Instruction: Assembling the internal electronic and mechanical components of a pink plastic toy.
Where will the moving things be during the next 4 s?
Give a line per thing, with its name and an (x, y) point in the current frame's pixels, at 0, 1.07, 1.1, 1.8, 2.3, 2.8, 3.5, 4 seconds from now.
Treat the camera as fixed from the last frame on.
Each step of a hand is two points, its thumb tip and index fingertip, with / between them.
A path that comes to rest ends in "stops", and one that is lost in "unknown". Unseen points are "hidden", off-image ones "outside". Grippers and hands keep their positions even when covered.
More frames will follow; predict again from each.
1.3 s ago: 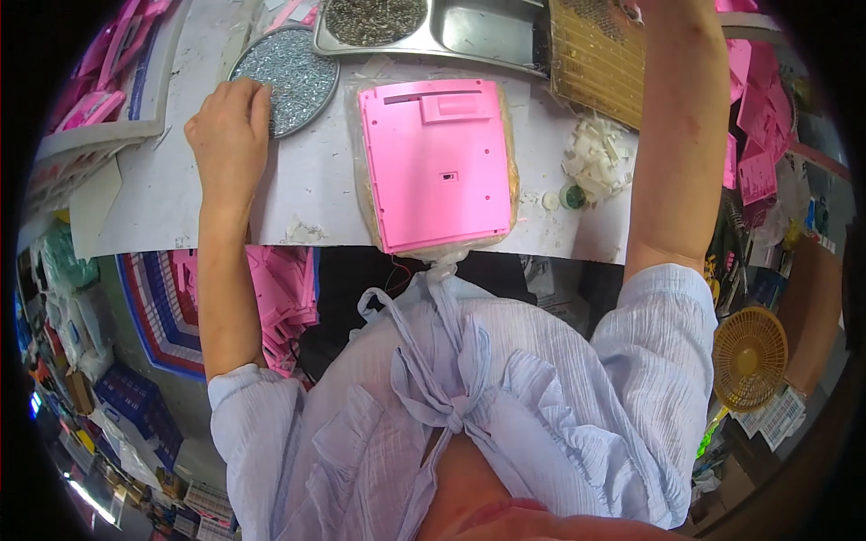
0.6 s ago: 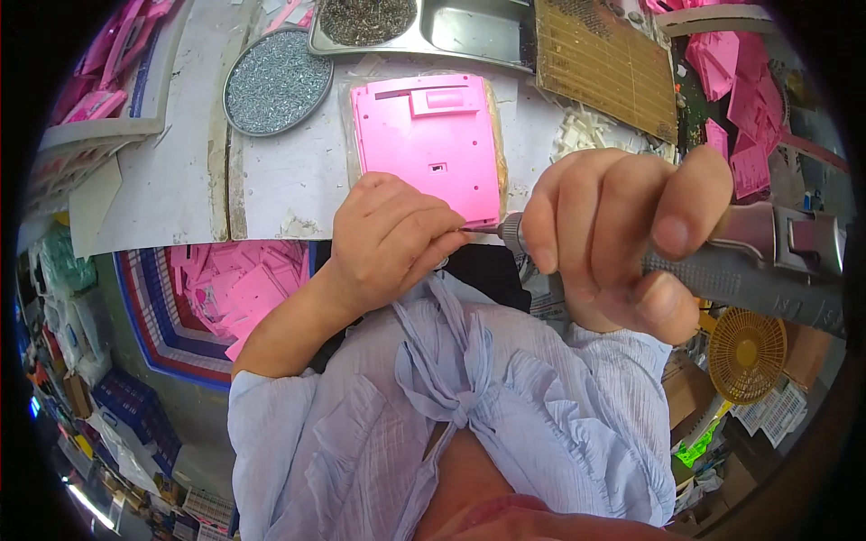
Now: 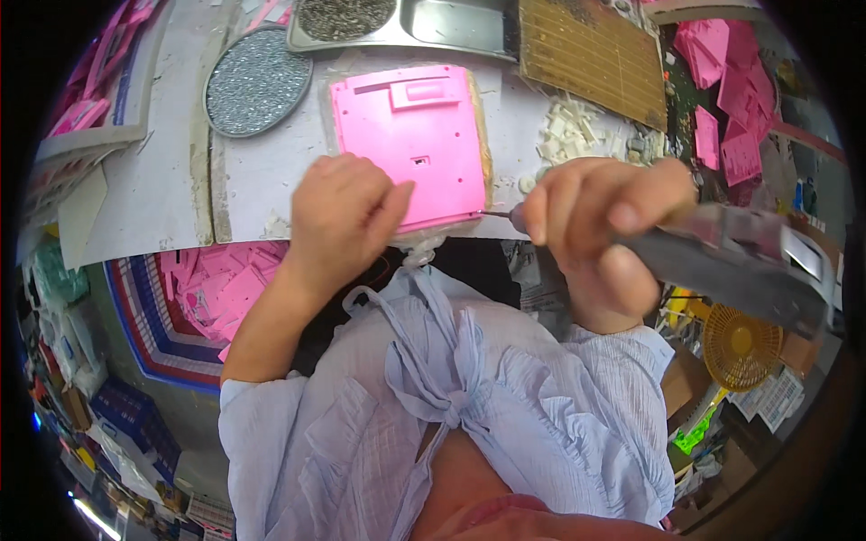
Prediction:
gray electric screwdriver: (683, 254) (633, 191) (648, 188) (575, 18) (545, 48) outside outside (380, 7)
left hand: (400, 196)/(383, 197) (421, 187)/(404, 189) (421, 187)/(404, 190) (422, 195)/(408, 192) (406, 179)/(402, 162) (366, 159)/(355, 129) (287, 95)/(274, 102) (333, 140)/(324, 133)
right hand: (604, 283)/(624, 213) (501, 199)/(533, 184) (513, 188)/(543, 174) (455, 32)/(475, 28) (545, 148)/(483, 80) (421, 29)/(395, 19) (300, 35)/(324, 31) (285, 89)/(299, 51)

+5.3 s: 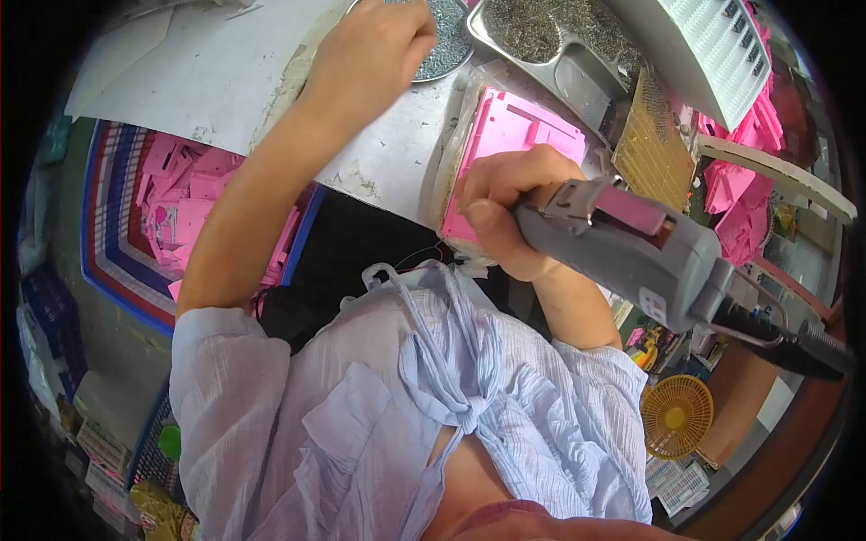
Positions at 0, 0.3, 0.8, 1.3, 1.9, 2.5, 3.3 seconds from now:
pink plastic toy casing: (514, 162) (514, 162) (514, 162) (514, 162) (514, 162) (514, 162) (332, 148)
gray electric screwdriver: (602, 241) (692, 267) (659, 295) (622, 292) (692, 224) (677, 278) (763, 323)
left hand: (426, 51)/(423, 39) (451, 188)/(458, 179) (459, 230)/(490, 190) (447, 213)/(494, 182) (496, 210)/(531, 189) (496, 204)/(535, 187) (274, 131)/(249, 104)
right hand: (461, 202)/(490, 191) (659, 305)/(652, 215) (603, 296)/(594, 244) (513, 274)/(528, 249) (649, 182)/(648, 175) (622, 243)/(627, 228) (746, 299)/(761, 265)

